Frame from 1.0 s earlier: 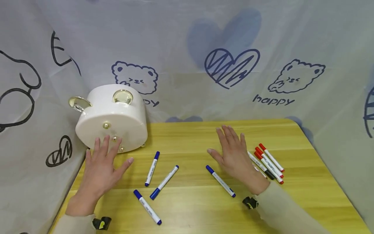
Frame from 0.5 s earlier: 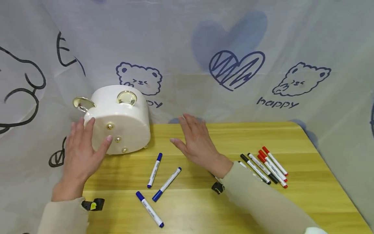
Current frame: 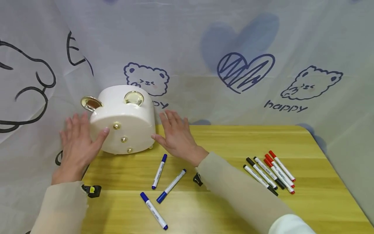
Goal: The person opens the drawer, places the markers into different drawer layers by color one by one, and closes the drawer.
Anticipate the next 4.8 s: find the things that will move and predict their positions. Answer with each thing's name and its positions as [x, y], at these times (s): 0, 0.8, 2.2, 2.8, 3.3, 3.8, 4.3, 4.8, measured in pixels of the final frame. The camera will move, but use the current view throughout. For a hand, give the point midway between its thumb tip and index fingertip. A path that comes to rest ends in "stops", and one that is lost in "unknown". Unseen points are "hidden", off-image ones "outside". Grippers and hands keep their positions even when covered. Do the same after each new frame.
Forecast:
white round drawer organizer with gold ears: [123, 116] [126, 118] [172, 114] [198, 114] [209, 115] stops
white top drawer with gold knob: [117, 124] [123, 125] [172, 122] [198, 122] [210, 123] stops
left hand: [99, 120] [111, 122] [158, 119] [184, 119] [196, 120] [195, 121] [193, 120] [187, 102]
right hand: [157, 123] [143, 124] [189, 121] [212, 122] [223, 122] [222, 121] stops

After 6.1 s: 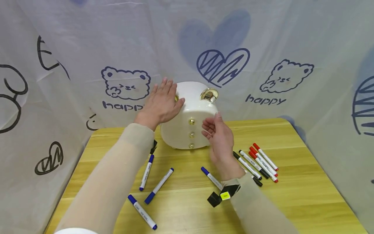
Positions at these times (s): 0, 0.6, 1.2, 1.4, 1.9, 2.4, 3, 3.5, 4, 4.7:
white top drawer with gold knob: [192, 120] [192, 120] [192, 120] [192, 119] [192, 120] [192, 123] [193, 129] [193, 133] stops
right hand: [210, 116] [194, 122] [190, 121] [190, 121] [191, 122] [191, 126] [192, 135] [193, 141] stops

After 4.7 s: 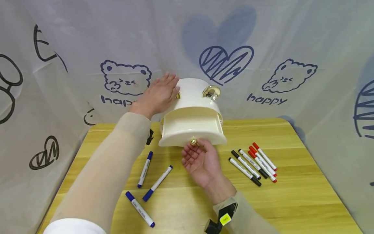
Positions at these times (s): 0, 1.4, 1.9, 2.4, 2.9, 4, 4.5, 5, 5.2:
blue-capped white marker: hidden [215, 181] [215, 181] [215, 181] [214, 180] [215, 177] [216, 177] [231, 162] [240, 154]
right hand: [193, 140] [203, 156] [209, 161] [215, 173] [217, 176] [216, 176] [216, 175] [231, 163] [240, 157]

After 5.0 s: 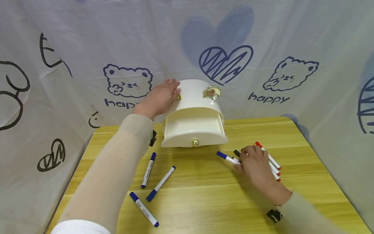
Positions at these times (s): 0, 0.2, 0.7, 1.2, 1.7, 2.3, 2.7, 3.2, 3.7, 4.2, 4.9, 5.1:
blue-capped white marker: [233, 161] [242, 153] [249, 132] [243, 122] [225, 114] [212, 117] [203, 117] [192, 119] [192, 121] [192, 123] stops
right hand: [234, 162] [242, 156] [248, 136] [243, 127] [227, 119] [216, 121] [207, 120] [196, 121] [195, 124] stops

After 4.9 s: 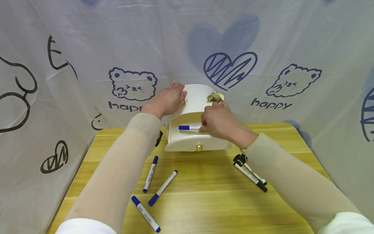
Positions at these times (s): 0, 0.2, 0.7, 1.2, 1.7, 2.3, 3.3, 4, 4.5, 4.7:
blue-capped white marker: [163, 188] [163, 188] [163, 188] [163, 188] [163, 188] [163, 188] [163, 188] [163, 189] [169, 191] [177, 191]
right hand: [200, 130] [200, 130] [200, 130] [198, 122] [184, 131] [170, 170] [168, 177] [164, 182] [170, 186] [179, 187]

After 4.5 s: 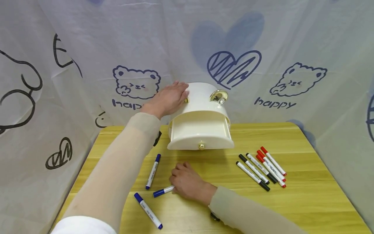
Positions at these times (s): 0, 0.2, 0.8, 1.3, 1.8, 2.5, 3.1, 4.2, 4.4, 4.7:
blue-capped white marker: [171, 189] [179, 189] [193, 188] [194, 184] [207, 146] [203, 120] [201, 123] hidden hidden hidden
right hand: [172, 184] [181, 185] [197, 183] [201, 180] [213, 145] [207, 122] [206, 125] [202, 122] [201, 120] [197, 121]

